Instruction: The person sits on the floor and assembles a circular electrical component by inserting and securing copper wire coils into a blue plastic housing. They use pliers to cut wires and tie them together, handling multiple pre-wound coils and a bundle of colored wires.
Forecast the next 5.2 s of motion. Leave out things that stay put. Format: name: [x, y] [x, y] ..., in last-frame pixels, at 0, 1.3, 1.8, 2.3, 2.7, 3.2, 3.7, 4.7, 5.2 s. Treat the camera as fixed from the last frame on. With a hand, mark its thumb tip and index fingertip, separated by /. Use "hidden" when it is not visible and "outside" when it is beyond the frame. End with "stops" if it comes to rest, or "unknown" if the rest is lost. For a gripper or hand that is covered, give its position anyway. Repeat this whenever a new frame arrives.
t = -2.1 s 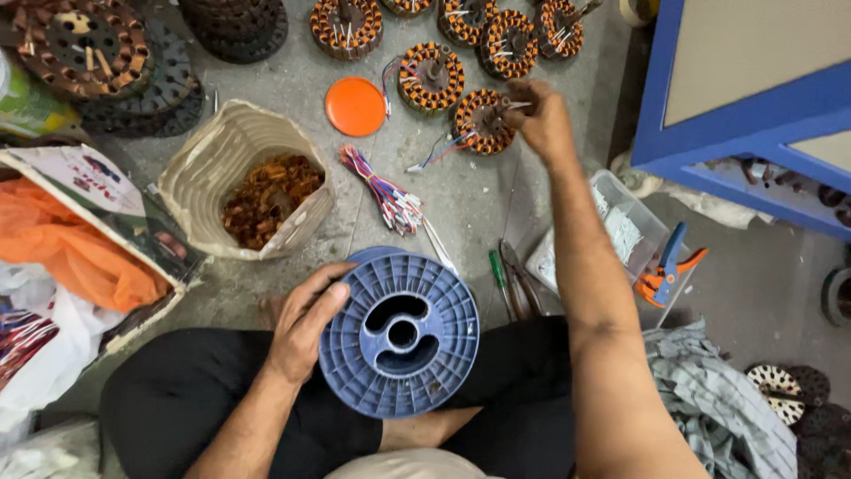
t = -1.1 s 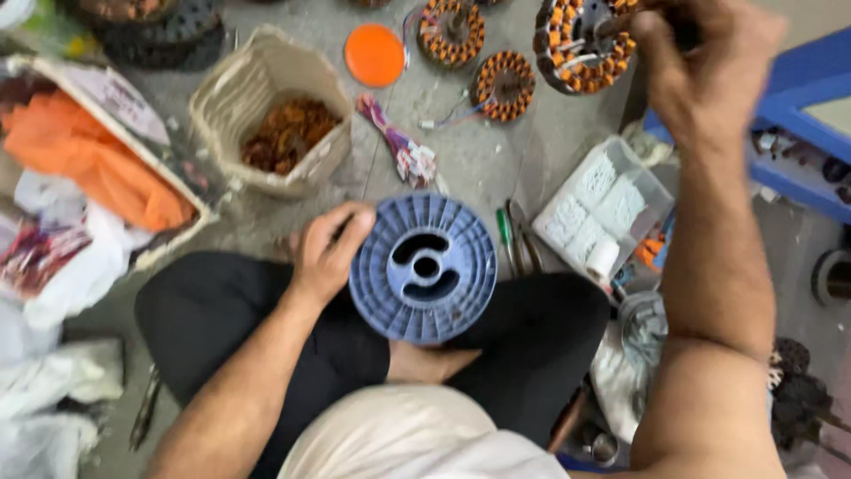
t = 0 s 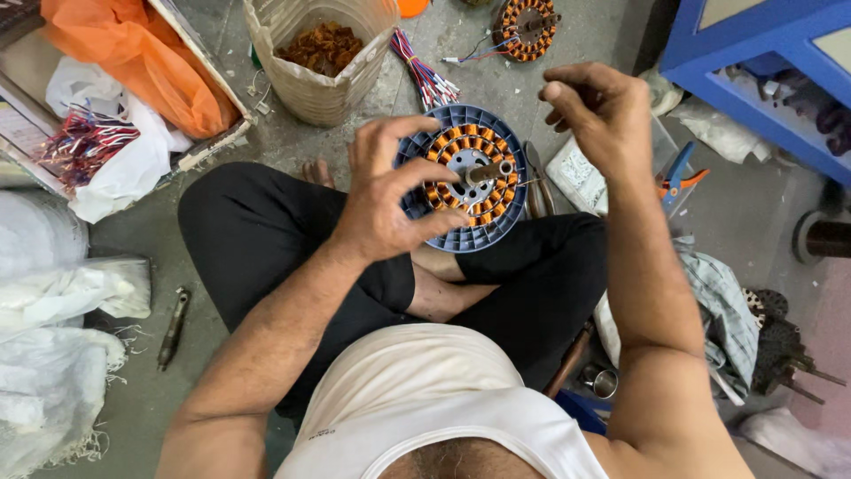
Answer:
copper-wound stator with metal shaft: [469, 174] [471, 156] stops
red and blue wire lead with white connector: hidden hidden hidden hidden [539, 87] [529, 199] [465, 287] [481, 288] [454, 296]
left hand: [461, 219]/[447, 187] [393, 91]/[398, 90] [426, 95]/[429, 71] [421, 106]/[426, 67] [426, 86]/[431, 46] [538, 182]/[532, 140] [433, 269]/[484, 219] [477, 294]/[472, 288] [473, 296]/[476, 293]
right hand: [548, 90]/[548, 76] [457, 101]/[459, 92] [455, 97]/[454, 94] [473, 106]/[477, 105] [565, 141]/[562, 144] [547, 245]/[540, 246] [467, 316]/[459, 310] [514, 287]/[520, 275] [494, 296]/[502, 289]

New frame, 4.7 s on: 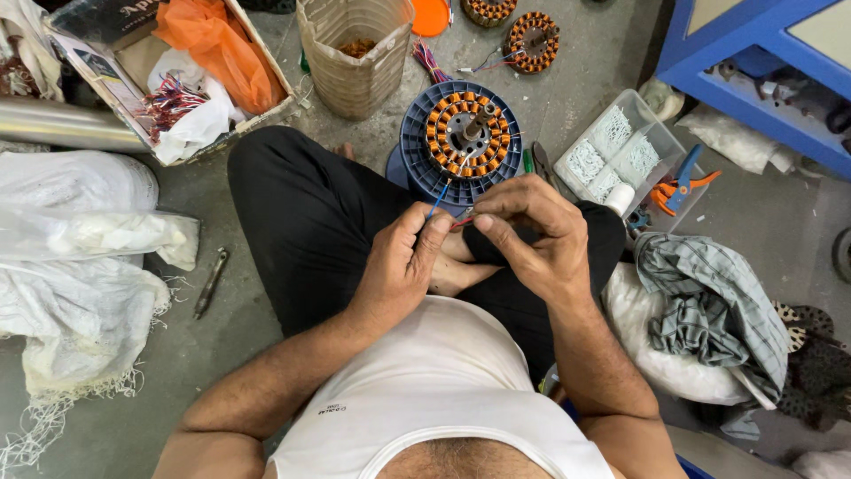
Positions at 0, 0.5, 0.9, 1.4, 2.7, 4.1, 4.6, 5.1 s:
red and blue wire lead with white connector: [449, 220] [429, 234] [409, 185] [447, 156] [449, 158] [440, 157] stops
left hand: [444, 221]/[444, 227] [446, 236]/[451, 239] [444, 193]/[443, 192] [460, 153]/[454, 143] [458, 160]/[456, 147] [445, 162]/[444, 145] stops
right hand: [479, 220]/[483, 206] [464, 235]/[469, 225] [473, 165]/[476, 155] [475, 169]/[481, 157] [471, 148]/[476, 144] [461, 164]/[468, 154] stops

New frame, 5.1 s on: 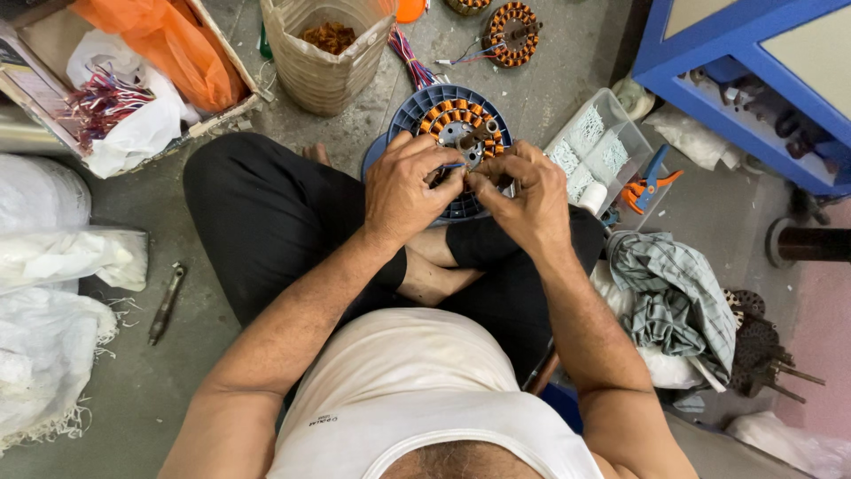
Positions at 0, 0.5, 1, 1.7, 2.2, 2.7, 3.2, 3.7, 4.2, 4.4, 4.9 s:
scissors with teal handles: hidden hidden hidden hidden hidden hidden [526, 168] [549, 214] stops
left hand: [461, 172]/[459, 159] [460, 174]/[461, 160] [461, 174]/[462, 160] [466, 179]/[465, 162] [475, 174]/[471, 161] [475, 172]/[474, 158] [477, 173]/[474, 158] [478, 170]/[476, 158] [478, 173]/[475, 160] [477, 172]/[475, 160] [486, 170]/[482, 158]
right hand: [472, 182]/[481, 169] [474, 174]/[481, 164] [475, 178]/[480, 167] [481, 165]/[488, 154] [524, 151]/[508, 164] [466, 176]/[468, 153] [526, 199]/[533, 174] [560, 263]/[564, 212] [562, 256]/[555, 208] [568, 257]/[556, 207] [569, 259]/[556, 209]

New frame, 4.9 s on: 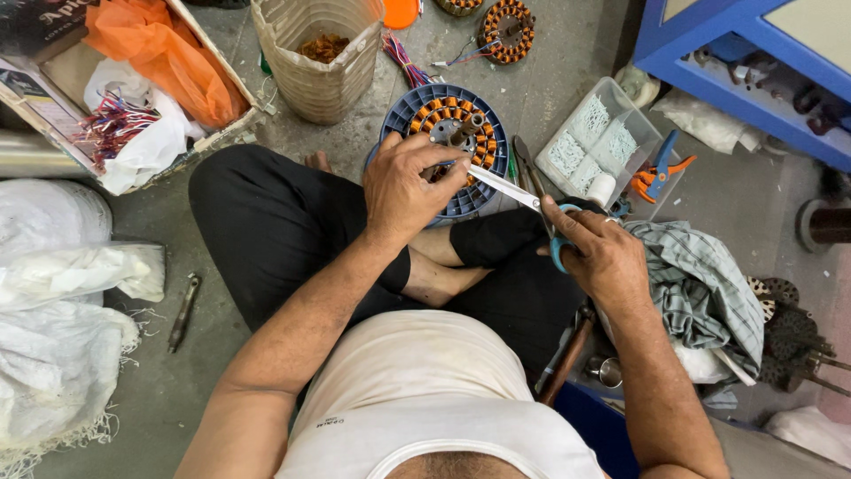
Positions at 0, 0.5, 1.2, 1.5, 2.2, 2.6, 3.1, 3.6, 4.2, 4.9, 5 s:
red and blue wire lead with white connector: [447, 165] [445, 167] [428, 169] [428, 170] [425, 168] [425, 168] [433, 169] [433, 167] [434, 175] stops
left hand: [466, 165]/[461, 154] [467, 161]/[460, 151] [451, 161]/[448, 149] [449, 163]/[444, 152] [438, 173]/[434, 157] [438, 173]/[432, 163] [441, 172]/[437, 162] stops
right hand: [564, 252]/[545, 202] [526, 236]/[548, 181] [473, 183]/[474, 164] [511, 151]/[515, 137] [376, 11]/[380, 2] [475, 71]/[482, 72] [457, 170]/[465, 174] [456, 173]/[469, 157] [454, 177]/[457, 174] [456, 175]/[463, 173] [461, 172]/[466, 172]

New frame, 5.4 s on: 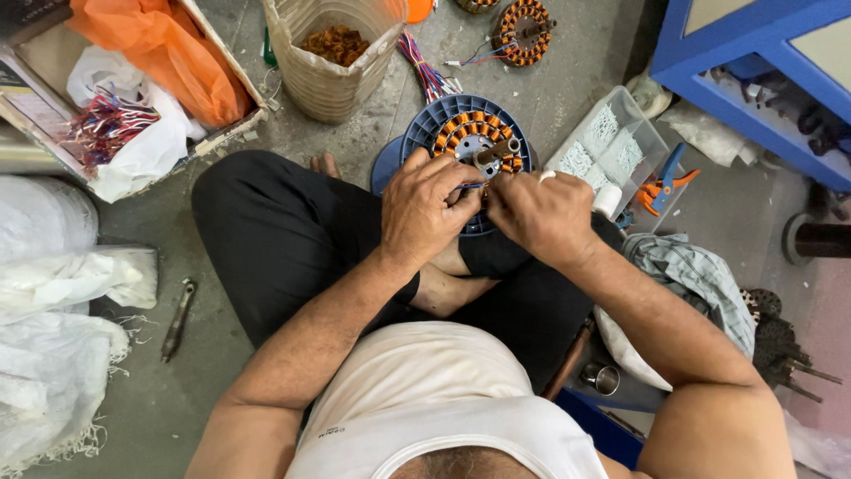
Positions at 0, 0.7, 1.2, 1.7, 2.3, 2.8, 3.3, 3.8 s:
red and blue wire lead with white connector: [468, 188] [452, 185] [472, 209] [482, 222] [454, 233] [448, 237] [457, 208] [472, 187]
left hand: [480, 191]/[478, 180] [463, 192]/[462, 178] [488, 219]/[483, 199] [491, 234]/[485, 214] [464, 224]/[461, 219] [448, 209]/[446, 207] [466, 202]/[460, 195] [472, 182]/[467, 173]
right hand: [490, 193]/[501, 187] [505, 206]/[495, 188] [491, 215]/[487, 194] [502, 221]/[494, 206] [494, 213]/[492, 202] [495, 207]/[484, 188] [487, 190]/[486, 175] [494, 185]/[503, 170]

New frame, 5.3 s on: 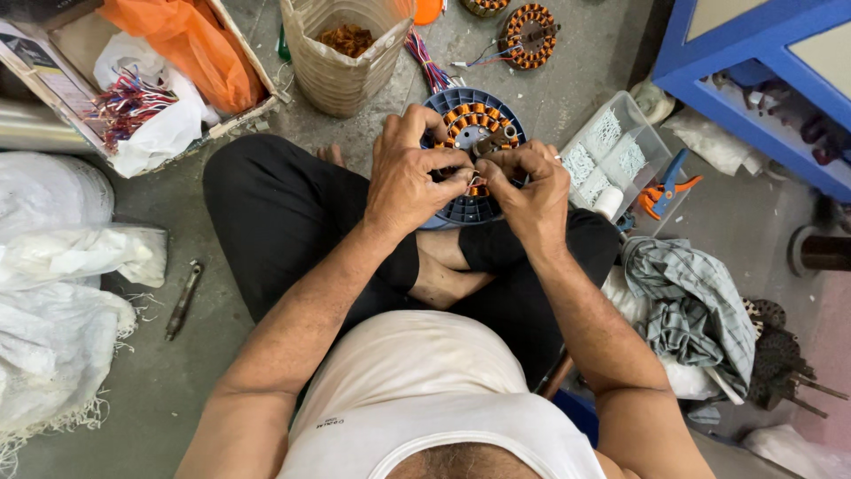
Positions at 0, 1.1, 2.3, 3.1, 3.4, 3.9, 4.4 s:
right hand: [480, 166]/[490, 162] [480, 166]/[487, 154] [482, 189]/[486, 176] [480, 187]/[487, 173] [480, 169]/[490, 156] [478, 174]/[485, 160] [480, 187]/[484, 175]

